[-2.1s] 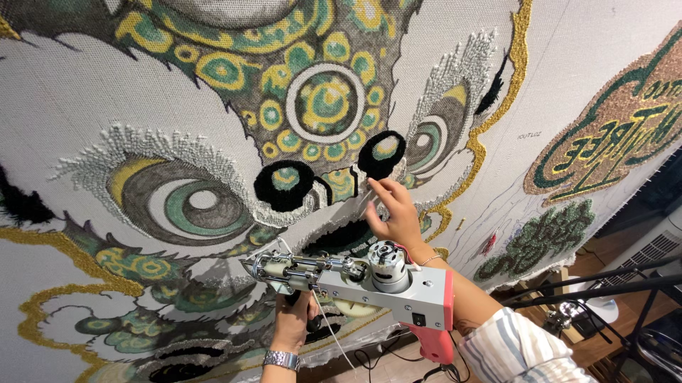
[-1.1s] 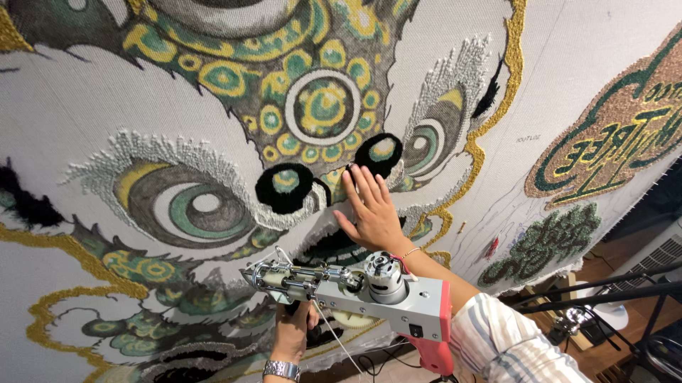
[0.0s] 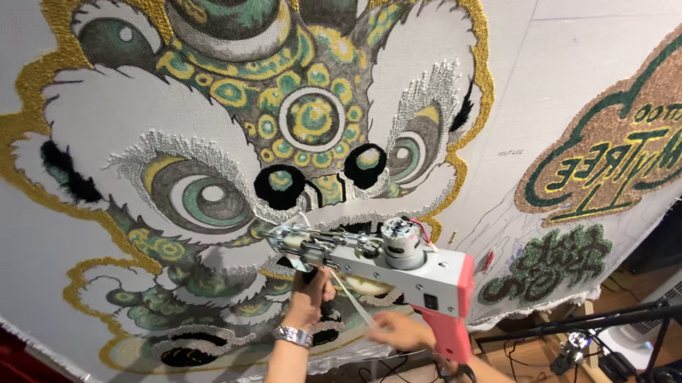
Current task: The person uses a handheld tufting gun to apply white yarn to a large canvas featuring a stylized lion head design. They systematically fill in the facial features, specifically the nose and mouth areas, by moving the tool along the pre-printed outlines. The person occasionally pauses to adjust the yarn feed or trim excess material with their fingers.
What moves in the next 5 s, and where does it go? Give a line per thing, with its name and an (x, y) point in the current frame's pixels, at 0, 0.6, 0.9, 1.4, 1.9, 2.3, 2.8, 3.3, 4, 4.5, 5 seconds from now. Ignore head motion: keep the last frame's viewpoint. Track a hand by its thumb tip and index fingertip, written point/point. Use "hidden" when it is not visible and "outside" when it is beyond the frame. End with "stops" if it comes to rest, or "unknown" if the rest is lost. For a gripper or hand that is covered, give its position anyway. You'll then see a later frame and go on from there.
grey and pink tufting gun: (384, 270) (284, 304) (325, 322) (305, 349) (352, 278) (429, 272) (461, 274) (460, 275) (459, 284) (466, 291) (458, 315)
white yarn strand: (357, 309) (425, 376) (484, 301) (372, 229) (319, 339) (345, 342) (373, 339) (377, 330) (378, 336) (369, 360) (377, 381)
left hand: (326, 269)/(323, 275) (232, 315)/(230, 327) (269, 322)/(270, 326) (239, 340)/(234, 342) (288, 285)/(292, 288) (352, 267)/(356, 267) (380, 274)/(384, 275) (392, 268)/(384, 276) (388, 282)/(386, 281) (387, 305)/(381, 286) (387, 324)/(382, 323)
right hand: (371, 344)/(373, 334) (548, 279)/(548, 281) (526, 23)/(487, 27) (372, 211)/(369, 213) (425, 330)/(387, 291) (456, 301)/(446, 301) (494, 310)/(471, 321) (482, 314)/(465, 316) (484, 322)/(463, 325) (498, 329)/(476, 333) (502, 355)/(483, 359)

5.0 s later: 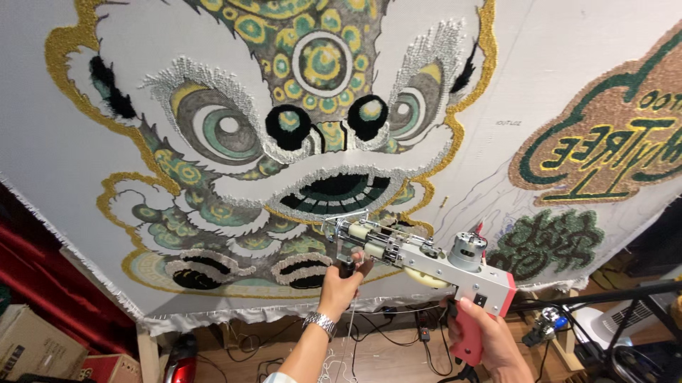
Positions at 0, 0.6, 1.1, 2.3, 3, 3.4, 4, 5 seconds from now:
grey and pink tufting gun: (432, 266) (439, 271) (393, 255) (325, 258) (302, 263) (295, 265) stops
white yarn strand: (352, 314) (351, 320) (311, 304) (257, 290) (241, 285) stops
left hand: (367, 268)/(364, 268) (367, 266)/(370, 266) (325, 252)/(323, 256) (268, 258)/(269, 258) (260, 246)/(258, 249) (257, 249)/(258, 250) (260, 246)/(261, 248) (258, 250)/(252, 255)
right hand: (463, 300)/(447, 305) (474, 310)/(450, 312) (421, 290)/(400, 297) (338, 294)/(340, 294) (295, 303)/(297, 299) (282, 304)/(286, 300) (285, 299)/(289, 304) (289, 308)/(292, 307)

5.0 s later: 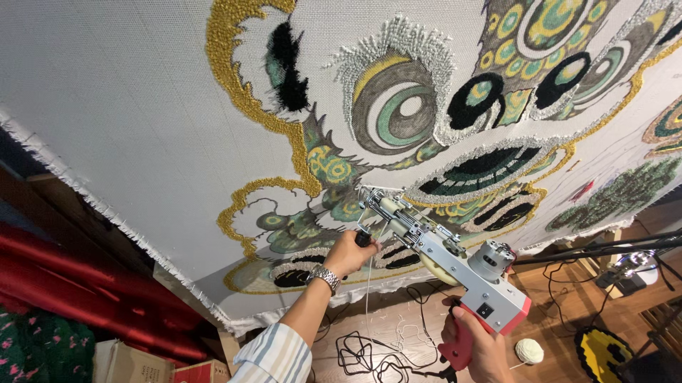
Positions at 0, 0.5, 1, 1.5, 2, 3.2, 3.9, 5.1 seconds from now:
grey and pink tufting gun: (448, 261) (444, 255) (446, 255) (452, 255) (448, 256) (444, 253) (455, 252) (437, 233)
white yarn strand: (369, 285) (366, 280) (369, 283) (370, 282) (369, 283) (364, 282) (369, 281) (356, 270)
left hand: (380, 245)/(372, 250) (375, 241)/(365, 246) (377, 243)/(371, 245) (379, 242)/(375, 242) (379, 244)/(376, 244) (375, 240)/(372, 242) (381, 239)/(373, 241) (366, 219)/(360, 227)
right hand: (457, 310)/(448, 305) (452, 303)/(445, 298) (453, 303)/(448, 301) (458, 304)/(447, 299) (455, 305)/(446, 300) (451, 300)/(443, 297) (463, 302)/(449, 298) (437, 279)/(421, 276)

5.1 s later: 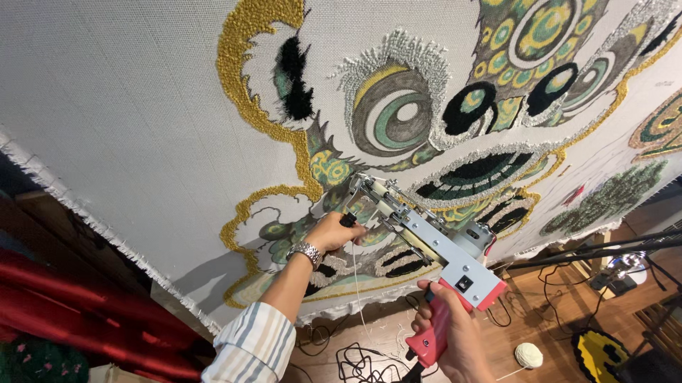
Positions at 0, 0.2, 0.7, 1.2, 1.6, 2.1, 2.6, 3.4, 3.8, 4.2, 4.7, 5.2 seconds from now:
grey and pink tufting gun: (435, 243) (430, 239) (419, 241) (424, 241) (423, 238) (422, 238) (424, 232) (426, 235) (425, 235) (426, 236) (428, 234) (432, 235)
white yarn strand: (356, 281) (353, 279) (346, 277) (346, 278) (346, 277) (371, 276) (365, 279) (379, 284) (357, 282) (361, 281) (369, 283) (386, 277)
left hand: (365, 230)/(359, 237) (362, 228)/(358, 235) (352, 228)/(346, 231) (349, 238)/(340, 238) (348, 239)/(335, 238) (348, 228)/(333, 234) (350, 221)/(338, 230) (355, 215)/(342, 222) (357, 215)/(345, 225) (358, 215)/(347, 227) (362, 214)/(348, 226) (367, 214)/(353, 227)
right hand: (437, 288)/(420, 286) (431, 282)/(414, 279) (409, 288)/(398, 282) (416, 290)/(402, 283) (417, 288)/(402, 282) (415, 285)/(404, 283) (416, 281)/(409, 282) (420, 283)/(410, 281) (418, 283)/(411, 283) (420, 283)/(413, 283) (426, 283)/(419, 281) (431, 285)/(426, 282)

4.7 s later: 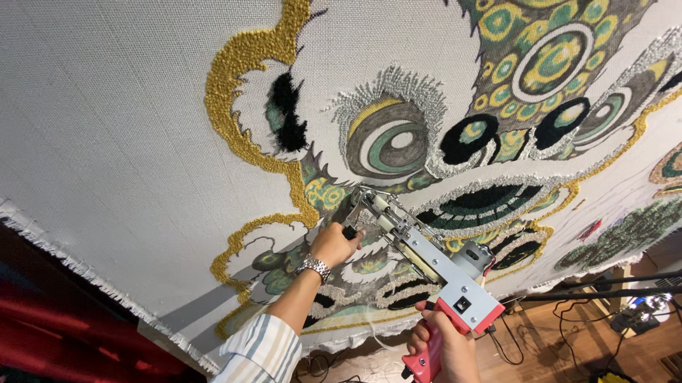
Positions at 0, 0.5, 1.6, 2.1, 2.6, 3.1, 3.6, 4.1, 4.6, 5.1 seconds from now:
grey and pink tufting gun: (433, 260) (437, 261) (443, 265) (478, 268) (487, 272) (474, 274) (472, 273) (461, 278) stops
white yarn strand: (370, 306) (387, 301) (382, 295) (395, 301) (402, 307) (386, 312) (383, 310) (372, 317) stops
left hand: (366, 234)/(350, 245) (371, 234)/(356, 246) (385, 235)/(379, 241) (413, 255)/(413, 252) (414, 254)/(414, 258) (402, 262)/(403, 266) (394, 261)/(400, 263) (384, 271)/(389, 274) (384, 271)/(385, 275) (384, 274)/(384, 279)
right hand: (428, 312)/(421, 309) (433, 314)/(428, 310) (445, 320)/(438, 306) (498, 333)/(479, 314) (502, 336)/(483, 319) (489, 340)/(468, 323) (485, 337)/(465, 321) (474, 341)/(454, 325) stops

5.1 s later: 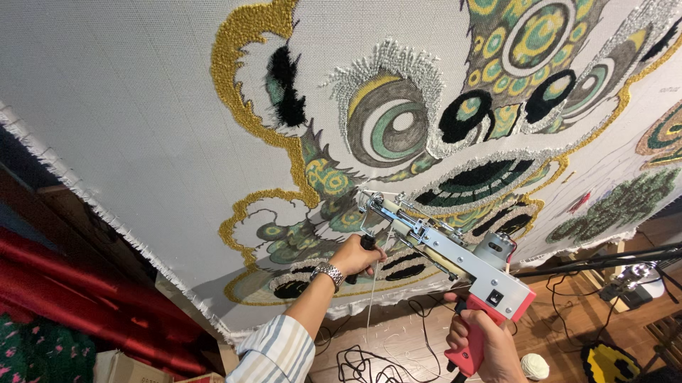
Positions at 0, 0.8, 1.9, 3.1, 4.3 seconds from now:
grey and pink tufting gun: (455, 254) (451, 256) (415, 252) (405, 246) (416, 241)
white yarn strand: (373, 294) (371, 293) (358, 282) (364, 278) (375, 274)
left hand: (383, 254)/(382, 259) (385, 253)/(383, 258) (364, 233)/(362, 235) (340, 220)/(331, 221) (345, 219)/(336, 222)
right hand: (465, 314)/(447, 300) (460, 313)/(443, 300) (412, 305)/(409, 287) (399, 296)/(397, 291) (412, 291)/(404, 286)

